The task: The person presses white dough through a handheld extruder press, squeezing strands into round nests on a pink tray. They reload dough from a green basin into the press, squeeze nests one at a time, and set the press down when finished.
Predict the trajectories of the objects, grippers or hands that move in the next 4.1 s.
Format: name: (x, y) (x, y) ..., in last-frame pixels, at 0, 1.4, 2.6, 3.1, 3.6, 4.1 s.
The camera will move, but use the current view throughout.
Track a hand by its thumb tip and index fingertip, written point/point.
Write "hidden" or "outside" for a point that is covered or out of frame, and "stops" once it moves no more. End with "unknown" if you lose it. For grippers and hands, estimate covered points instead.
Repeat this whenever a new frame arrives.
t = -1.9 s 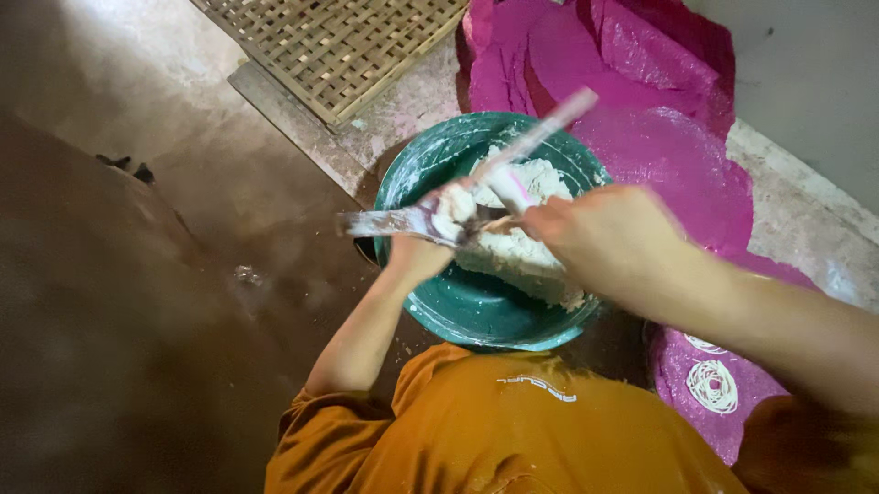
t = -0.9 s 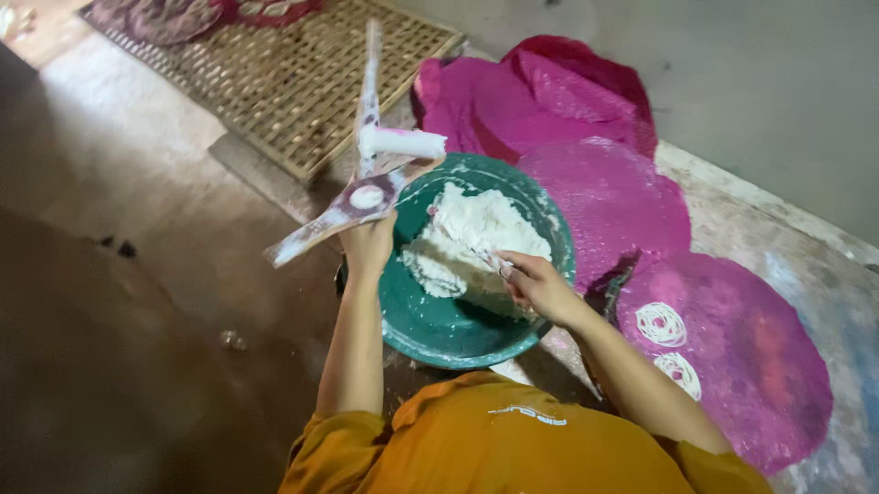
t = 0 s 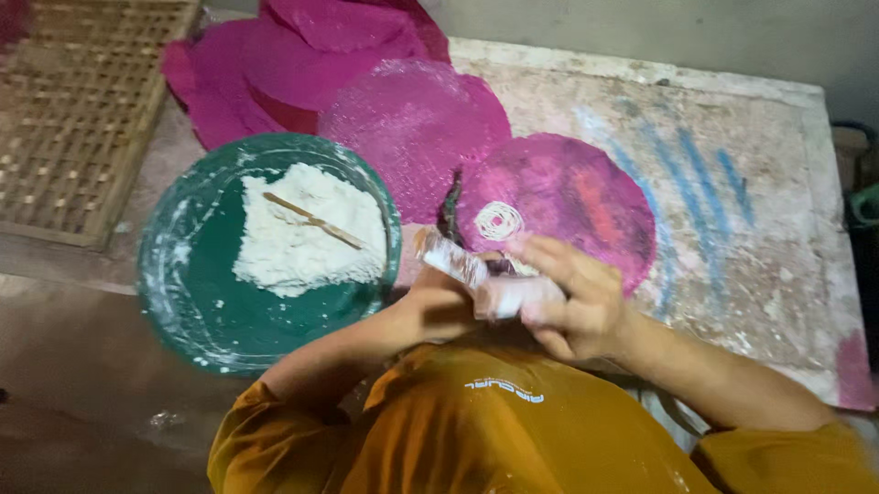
wooden dough extruder press: (492, 285) (619, 228) (542, 188) (548, 187) (573, 175) (563, 164)
round pink mesh mat with dough nests: (556, 213) (550, 242) (566, 237) stops
round dark woven lattice tray: (453, 213) (543, 252) (557, 256) stops
left hand: (506, 304)/(514, 269) (462, 257)/(438, 229) (448, 123)/(464, 127) (458, 122)/(486, 119) (483, 200)/(482, 202) (445, 92)/(478, 97)
right hand: (527, 311)/(531, 295) (639, 295)/(601, 265) (577, 215)/(587, 258) (586, 206)/(590, 242) (607, 201)/(595, 236) (599, 172)/(598, 223)

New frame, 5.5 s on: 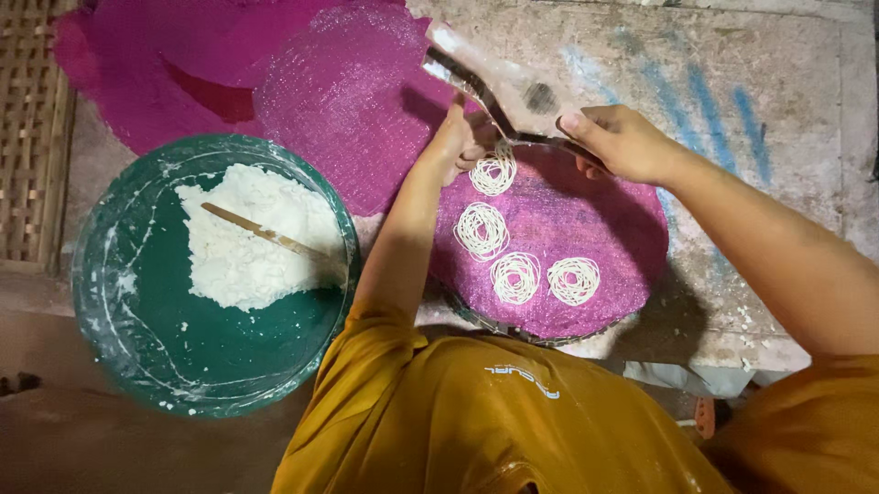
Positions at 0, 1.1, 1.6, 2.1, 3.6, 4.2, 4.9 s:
wooden dough extruder press: (529, 104) (587, 185) (591, 172) (589, 162) (665, 217) (692, 208) (548, 262)
left hand: (455, 96)/(473, 106) (448, 104)/(482, 133) (458, 88)/(491, 119) (516, 136)/(533, 157) (564, 122)/(584, 155) (614, 171)/(625, 194) (589, 305)/(614, 288)
right hand: (566, 119)/(575, 151) (618, 202)/(634, 231) (630, 191)/(645, 222) (626, 187)/(639, 214) (709, 236)/(704, 256) (740, 237)/(734, 264) (633, 341)/(666, 283)

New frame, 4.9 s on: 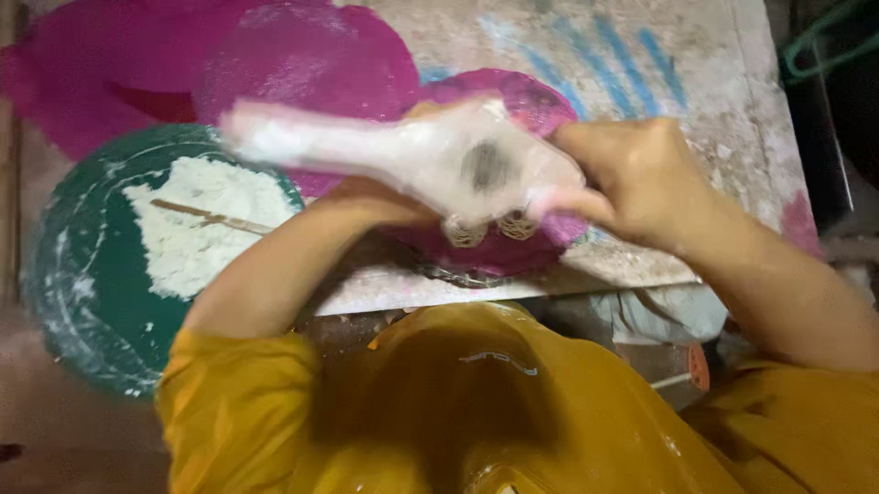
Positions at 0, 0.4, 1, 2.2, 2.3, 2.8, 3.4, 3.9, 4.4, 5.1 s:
wooden dough extruder press: (460, 162) (255, 386) (215, 309) (78, 327) (77, 330) (72, 326) (162, 276) (149, 262) (146, 267) (64, 252)
flat wooden spatula stick: (213, 217) (213, 217) (213, 217) (216, 185) (203, 215) (226, 320) (210, 248) (124, 279) (130, 279) (183, 234)
left hand: (506, 197)/(523, 176) (289, 413)/(310, 401) (225, 344)/(237, 332) (123, 323)/(85, 319) (122, 323)/(87, 319) (125, 317)/(75, 318) (185, 285)/(140, 259) (193, 279)/(170, 263) (171, 278)/(134, 259) (116, 254)/(41, 246)
right hand: (543, 213)/(570, 164) (329, 341)/(359, 301) (195, 206)/(147, 203) (238, 184)/(244, 173) (216, 206)/(221, 196) (258, 316)/(245, 303) (201, 249)/(224, 239) (162, 234)/(131, 243) (156, 266)/(132, 262) (191, 241)/(168, 224)

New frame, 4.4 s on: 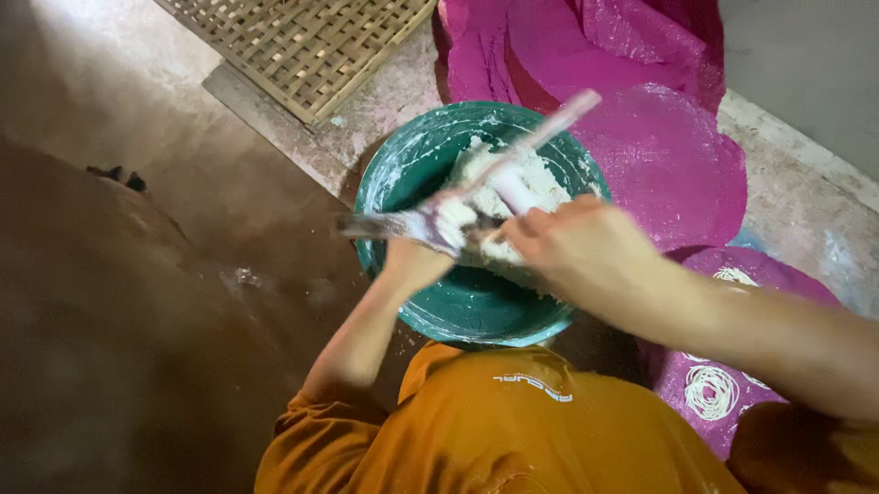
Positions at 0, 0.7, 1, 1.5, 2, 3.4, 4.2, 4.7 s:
wooden dough extruder press: (460, 209) (441, 160) (444, 170) (446, 201) (458, 218) (605, 342) outside outside
flat wooden spatula stick: (492, 231) (503, 208) (538, 213) (492, 228) (472, 239) (516, 187) stops
round pink mesh mat with dough nests: (742, 350) (742, 350) (742, 350) (742, 350) (742, 350) (742, 350) (737, 355) (706, 327)
round dark woven lattice tray: hidden hidden hidden hidden hidden hidden (708, 359) (683, 326)
left hand: (469, 231)/(457, 196) (462, 187)/(438, 147) (450, 195)/(419, 152) (461, 233)/(455, 195) (484, 248)/(475, 195) (596, 348)/(602, 317) (642, 360)/(615, 293) (601, 273)/(592, 245)
right hand: (538, 249)/(527, 232) (520, 225)/(512, 198) (551, 227)/(537, 209) (563, 245)/(544, 230) (504, 251)/(500, 235) (680, 385)/(713, 364) outside/(847, 441) outside

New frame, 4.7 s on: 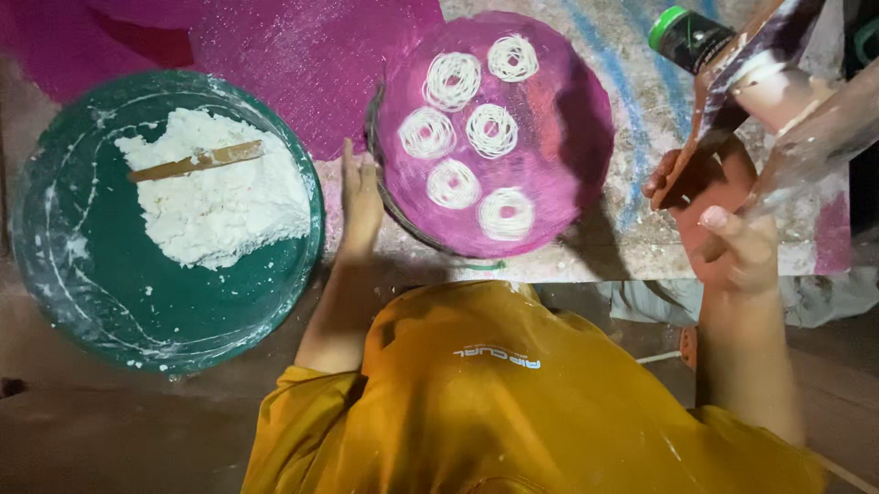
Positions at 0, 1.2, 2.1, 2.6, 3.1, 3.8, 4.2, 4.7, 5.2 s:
wooden dough extruder press: (762, 96) (537, 155) (513, 151) (525, 137) (585, 115) (580, 167) (570, 120) (572, 113) (594, 99)
left hand: (369, 164)/(350, 143) (423, 110)/(434, 69) (404, 79)/(420, 83) (455, 112)/(486, 129) (451, 190)/(471, 156) (458, 60)/(526, 43) (457, 40)/(483, 50) (458, 34)/(482, 46) (507, 45)/(543, 66)
right hand: (706, 213)/(698, 148) (615, 181)/(589, 230) (576, 181)/(593, 229) (587, 165)/(587, 206) (639, 156)/(598, 185) (644, 179)/(604, 227) (616, 151)/(624, 207) (617, 142)/(627, 199) (634, 127)/(643, 175)

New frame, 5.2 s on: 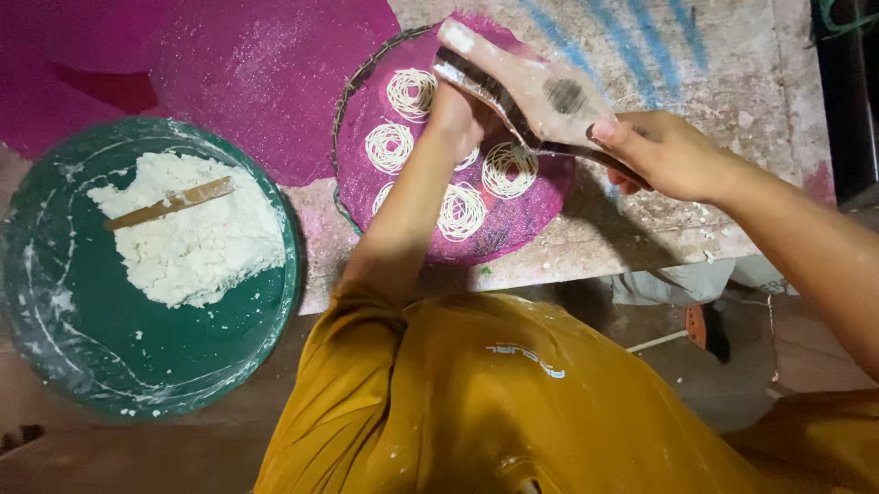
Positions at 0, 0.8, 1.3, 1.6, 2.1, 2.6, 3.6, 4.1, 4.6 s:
wooden dough extruder press: (549, 104) (672, 121) (647, 158) (661, 161) (661, 161) (661, 161) (663, 142) (724, 132) (733, 142)
round pink mesh mat with dough nests: (457, 140) (457, 144) (459, 142) (456, 142) (462, 140) (518, 90) outside stops
round pink mesh mat: (258, 77) (258, 77) (258, 77) (258, 77) (258, 77) (258, 77) (264, 41) (263, 50) (422, 78)
left hand: (465, 53)/(504, 70) (351, 185)/(347, 157) (365, 228)/(351, 212) (355, 216)/(339, 199) (347, 158)/(327, 138) (401, 46)/(384, 1) (315, 79)/(299, 50) (320, 93)/(312, 79) (427, 151)/(441, 113)
right hand: (597, 126)/(614, 170) (687, 191)/(649, 180) (641, 202)/(692, 187) (599, 137)/(608, 128) (576, 132)/(576, 133) (658, 42)/(665, 43) (643, 212)/(693, 170) (693, 200)/(718, 181) (687, 200)/(705, 191)

